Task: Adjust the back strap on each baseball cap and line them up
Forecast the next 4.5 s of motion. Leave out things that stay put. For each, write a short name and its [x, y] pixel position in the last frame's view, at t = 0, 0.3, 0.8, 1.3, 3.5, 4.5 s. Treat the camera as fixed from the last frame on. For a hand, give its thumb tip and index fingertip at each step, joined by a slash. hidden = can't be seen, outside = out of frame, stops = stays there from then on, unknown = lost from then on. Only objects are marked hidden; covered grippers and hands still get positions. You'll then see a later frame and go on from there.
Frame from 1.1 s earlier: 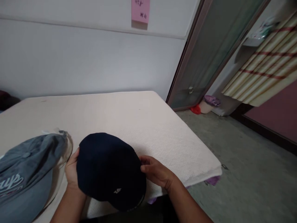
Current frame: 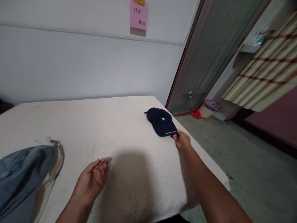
gray denim Always cap: [22, 181] [22, 181] [22, 181] [22, 181] [115, 204] [112, 217]
left hand: [103, 163]/[103, 159] [98, 165]/[97, 161] [64, 179]/[59, 181] [54, 189]/[51, 190] [74, 219]/[74, 198] [86, 182]/[91, 179]
right hand: [176, 128]/[178, 129] [174, 137]/[175, 136] [156, 157]/[156, 155] [155, 157]/[156, 155] [129, 168]/[119, 178] [128, 178]/[124, 172]

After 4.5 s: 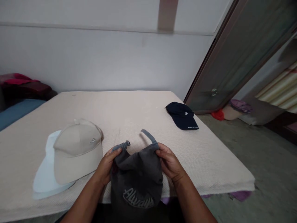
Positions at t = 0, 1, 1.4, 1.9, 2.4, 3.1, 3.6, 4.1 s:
gray denim Always cap: [137, 183] [140, 197] [140, 200] [140, 201] [141, 200] stops
left hand: [123, 149]/[125, 149] [138, 154]/[137, 155] [141, 157]/[139, 160] [142, 158]/[140, 156] [138, 155]/[137, 155] [135, 154]/[133, 158] [136, 154]/[134, 158] [135, 152]/[134, 154]
right hand: [156, 151]/[153, 147] [147, 151]/[148, 150] [141, 158]/[144, 158] [143, 152]/[145, 154] [151, 143]/[146, 148] [142, 151]/[144, 155] [141, 155]/[142, 157] [142, 156]/[143, 158]

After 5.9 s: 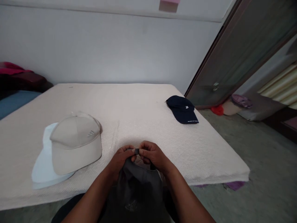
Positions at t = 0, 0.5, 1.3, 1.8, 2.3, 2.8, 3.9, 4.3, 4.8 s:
left hand: [137, 150]/[135, 153] [136, 152]/[136, 155] [138, 153]/[139, 155] [141, 152]/[138, 152] [142, 155]/[139, 155] [141, 155]/[139, 154] [142, 152]/[139, 152] stops
right hand: [139, 151]/[140, 152] [138, 153]/[135, 149] [147, 145]/[146, 142] [143, 153]/[142, 151] [143, 157]/[140, 154] [143, 155]/[141, 153] [142, 151]/[142, 149] stops

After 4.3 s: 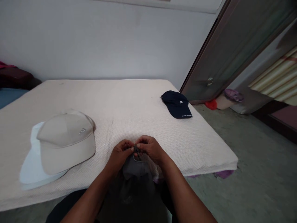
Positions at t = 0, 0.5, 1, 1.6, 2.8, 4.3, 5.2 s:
gray denim Always cap: [134, 184] [135, 185] [135, 186] [135, 186] [134, 188] [138, 188] [120, 162]
left hand: [136, 148]/[133, 146] [136, 148]/[134, 147] [137, 148]/[135, 147] [137, 148]/[135, 147] [135, 152]/[132, 153] [136, 149]/[134, 154] [102, 132]/[112, 134]
right hand: [137, 146]/[137, 145] [137, 147]/[137, 144] [136, 146]/[137, 144] [136, 147]/[137, 144] [137, 155]/[133, 150] [140, 155]/[138, 149] [143, 136]/[139, 140]

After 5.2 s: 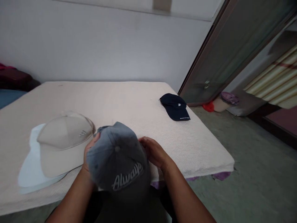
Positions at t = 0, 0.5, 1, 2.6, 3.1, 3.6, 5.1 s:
gray denim Always cap: [120, 164] [115, 150] [140, 106] [154, 107] stops
beige baseball cap: [64, 142] [64, 142] [64, 142] [64, 142] [72, 137] [115, 113] [123, 172]
left hand: [102, 134]/[112, 136] [87, 133]/[91, 127] [104, 132]/[109, 131] [85, 147]/[85, 157] [95, 152]/[94, 161] [93, 141]/[101, 143] [112, 149]/[115, 141]
right hand: [142, 139]/[139, 143] [147, 154]/[142, 147] [153, 111]/[154, 107] unknown

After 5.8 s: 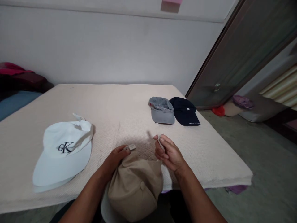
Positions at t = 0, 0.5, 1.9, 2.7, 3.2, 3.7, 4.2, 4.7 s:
beige baseball cap: [134, 188] [135, 188] [137, 193] [138, 194] stops
left hand: [132, 150]/[132, 151] [132, 152]/[135, 150] [138, 155]/[139, 158] [140, 157]/[141, 159] [141, 160]/[141, 163] [141, 159]/[141, 162] [142, 160]/[144, 161] [141, 159]/[146, 159]
right hand: [160, 138]/[155, 138] [156, 140]/[154, 146] [145, 155]/[148, 160] [145, 157]/[148, 160] [145, 157]/[148, 160] [145, 156]/[147, 160] [144, 157]/[148, 160] [145, 150]/[143, 154]

